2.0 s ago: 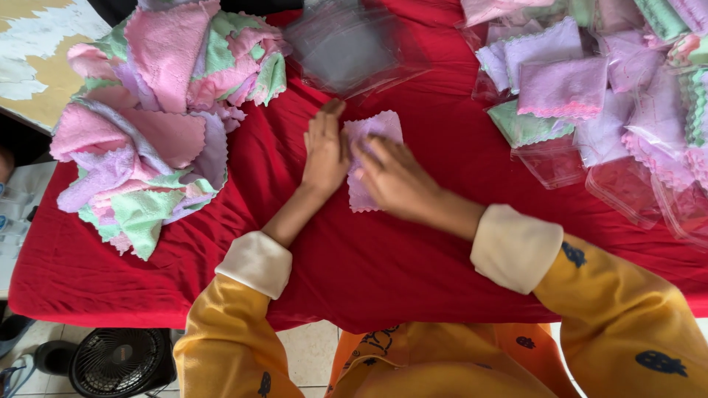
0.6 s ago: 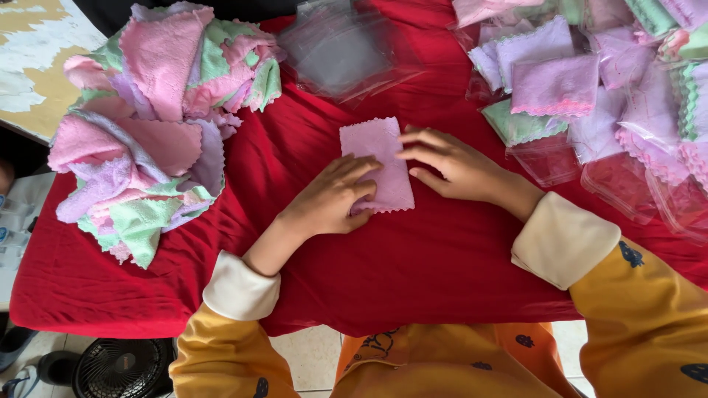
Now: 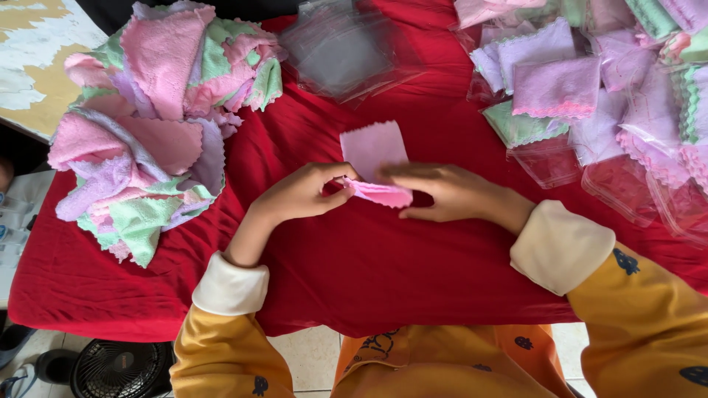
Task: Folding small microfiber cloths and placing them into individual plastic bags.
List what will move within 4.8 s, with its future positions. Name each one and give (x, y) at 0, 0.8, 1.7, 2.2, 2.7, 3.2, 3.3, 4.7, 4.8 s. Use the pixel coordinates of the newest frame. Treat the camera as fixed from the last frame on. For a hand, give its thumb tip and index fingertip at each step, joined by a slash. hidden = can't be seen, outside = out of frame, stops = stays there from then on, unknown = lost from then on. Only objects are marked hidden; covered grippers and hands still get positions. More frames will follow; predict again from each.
lilac and pink microfiber cloth: (376, 168) (388, 185) (381, 186) (391, 184) stops
clear plastic bag: hidden hidden hidden hidden (362, 62) (410, 112) (422, 124) (432, 93) (424, 74)
left hand: (350, 196)/(355, 190) (364, 170)/(365, 182) (357, 166)/(353, 158) (400, 194)/(381, 149) (350, 103)/(346, 91) (409, 169)/(414, 163) (415, 177)/(416, 172) (387, 114)/(379, 85) (365, 96)/(367, 79)
right hand: (405, 213)/(383, 179) (406, 165)/(402, 173) (376, 201)/(374, 162) (388, 202)/(385, 158) (411, 154)/(398, 131) (458, 81)/(424, 113) (429, 119)/(421, 116) (459, 97)/(457, 84) (473, 88)/(469, 80)

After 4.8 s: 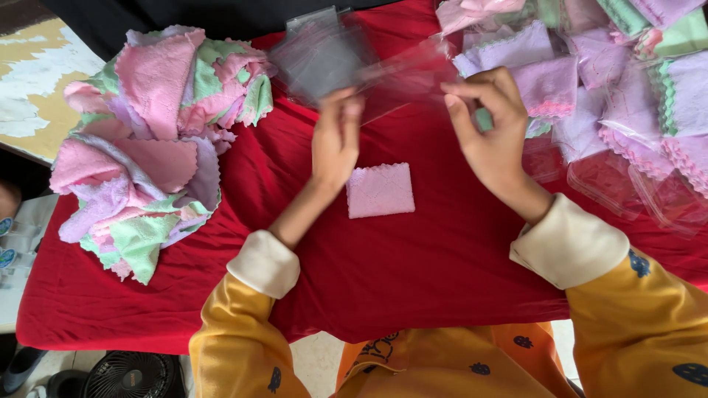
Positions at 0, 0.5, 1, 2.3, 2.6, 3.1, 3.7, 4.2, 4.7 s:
lilac and pink microfiber cloth: (381, 190) (381, 190) (377, 198) (373, 109) (383, 120) (394, 145) (393, 171) (389, 161) (382, 169)
clear plastic bag: (404, 83) (341, 134) (331, 160) (374, 194) (370, 189) (367, 192) stops
left hand: (350, 107)/(351, 90) (333, 141)/(339, 109) (326, 148)/(341, 131) (365, 187)/(375, 167) (361, 181)/(373, 160) (364, 186)/(377, 170) (377, 203)/(388, 175) (364, 189)/(377, 160) (362, 183)/(372, 150)
right hand: (451, 94)/(446, 86) (396, 168)/(378, 156) (376, 190)/(383, 168) (377, 122)/(397, 90) (385, 133)/(406, 99) (402, 165)/(393, 122) (369, 169)/(364, 149) (395, 157)/(384, 131) (395, 174)/(377, 144)

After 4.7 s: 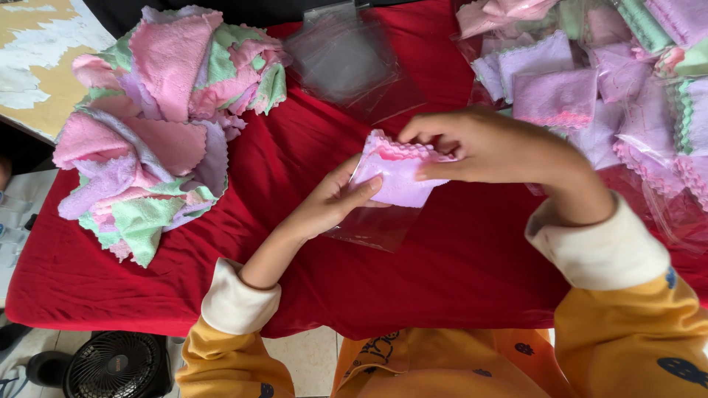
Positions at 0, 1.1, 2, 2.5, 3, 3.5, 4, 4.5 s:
lilac and pink microfiber cloth: (400, 170) (401, 187) (390, 202) (379, 135) (364, 143) (360, 156) stops
clear plastic bag: (387, 197) (390, 203) (385, 196) (372, 135) (369, 139) (372, 152) (370, 156) (382, 156)
left hand: (381, 183)/(391, 151) (385, 192)/(398, 167) (381, 188)/(388, 145) (258, 147)/(336, 137) (348, 157)/(353, 149) (361, 159)/(363, 149) (364, 165)/(363, 151) (362, 154)/(335, 133)
right hand: (418, 176)/(400, 144) (405, 176)/(411, 169) (403, 215)/(398, 193) (393, 144)/(396, 120) (389, 145)/(397, 140) (390, 171)/(379, 150) (384, 167)/(378, 161) (386, 149)/(385, 151)

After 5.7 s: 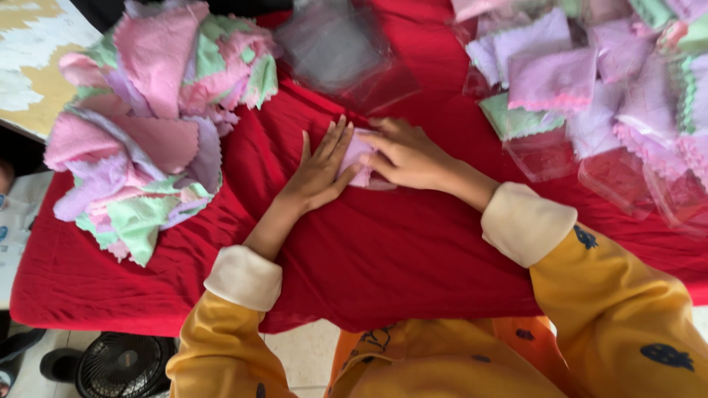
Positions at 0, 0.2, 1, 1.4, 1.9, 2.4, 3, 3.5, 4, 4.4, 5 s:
pink and lilac microfiber cloth: (163, 142) (163, 142) (163, 142) (153, 143) (139, 110) (372, 144) (369, 103) (387, 172) (393, 174) stops
left hand: (359, 168)/(354, 128) (354, 156)/(351, 116) (305, 132)/(294, 106) (167, 133)/(158, 119) (204, 107)/(205, 101) (339, 166)/(337, 143) (285, 123)/(292, 107) (318, 215)/(319, 218) (389, 189)/(373, 144) (365, 192)/(344, 145) (306, 219)/(288, 207)
right hand: (372, 160)/(361, 134) (390, 149)/(389, 135) outside (458, 4)/outside (377, 88)/(371, 61) (396, 132)/(379, 136) (480, 63)/(469, 60) (468, 193)/(483, 188) (376, 210)/(372, 162) (410, 181)/(419, 136) (447, 159)/(450, 116)

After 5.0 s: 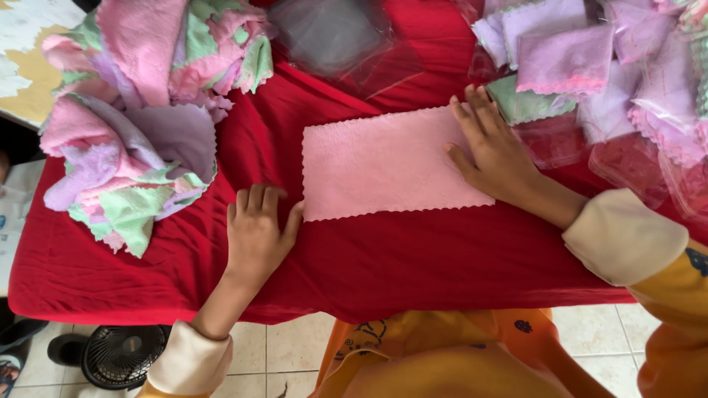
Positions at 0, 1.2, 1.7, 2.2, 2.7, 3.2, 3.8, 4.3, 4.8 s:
pink and lilac microfiber cloth: (396, 163) (418, 164) (420, 163) (418, 164) (388, 156) (381, 158) stops
left hand: (304, 210)/(286, 197) (390, 181)/(386, 130) (396, 214)/(388, 128) (369, 149)/(379, 119) (349, 124)/(355, 115) (355, 133)/(344, 114) (382, 192)/(365, 126) (384, 206)/(370, 128) (369, 173)/(374, 170)
right hand: (450, 147)/(454, 102) (410, 184)/(393, 184) (477, 200)/(516, 193) (469, 199)/(486, 198) (372, 198)/(363, 198) (355, 213)/(351, 201) (373, 203)/(367, 139) (403, 230)/(383, 180) (421, 207)/(401, 201)

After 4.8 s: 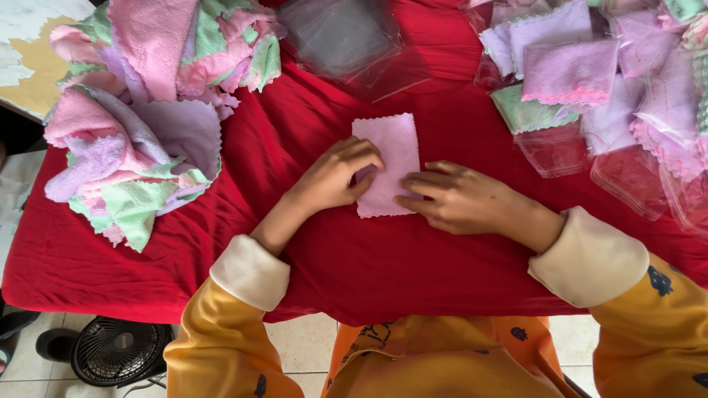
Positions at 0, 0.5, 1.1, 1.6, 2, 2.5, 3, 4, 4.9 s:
pink and lilac microfiber cloth: (387, 165) (393, 181) (396, 173) (395, 171) (385, 174) (394, 171) stops
clear plastic bag: hidden hidden hidden hidden hidden hidden hidden (452, 122) (460, 229)
left hand: (375, 174)/(380, 171) (379, 181)/(387, 185) (378, 157)/(377, 158) (371, 149)/(367, 149) (382, 150)/(375, 140) (417, 184)/(397, 132) (370, 106)/(354, 68) (416, 169)/(426, 159) (396, 202)/(427, 198)
right hand: (425, 210)/(406, 203) (415, 212)/(408, 212) (412, 151)/(409, 157) (407, 156)/(405, 136) (385, 185)/(385, 150) (390, 185)/(386, 146) (419, 167)/(408, 127) (465, 101)/(442, 107) (433, 210)/(439, 236)

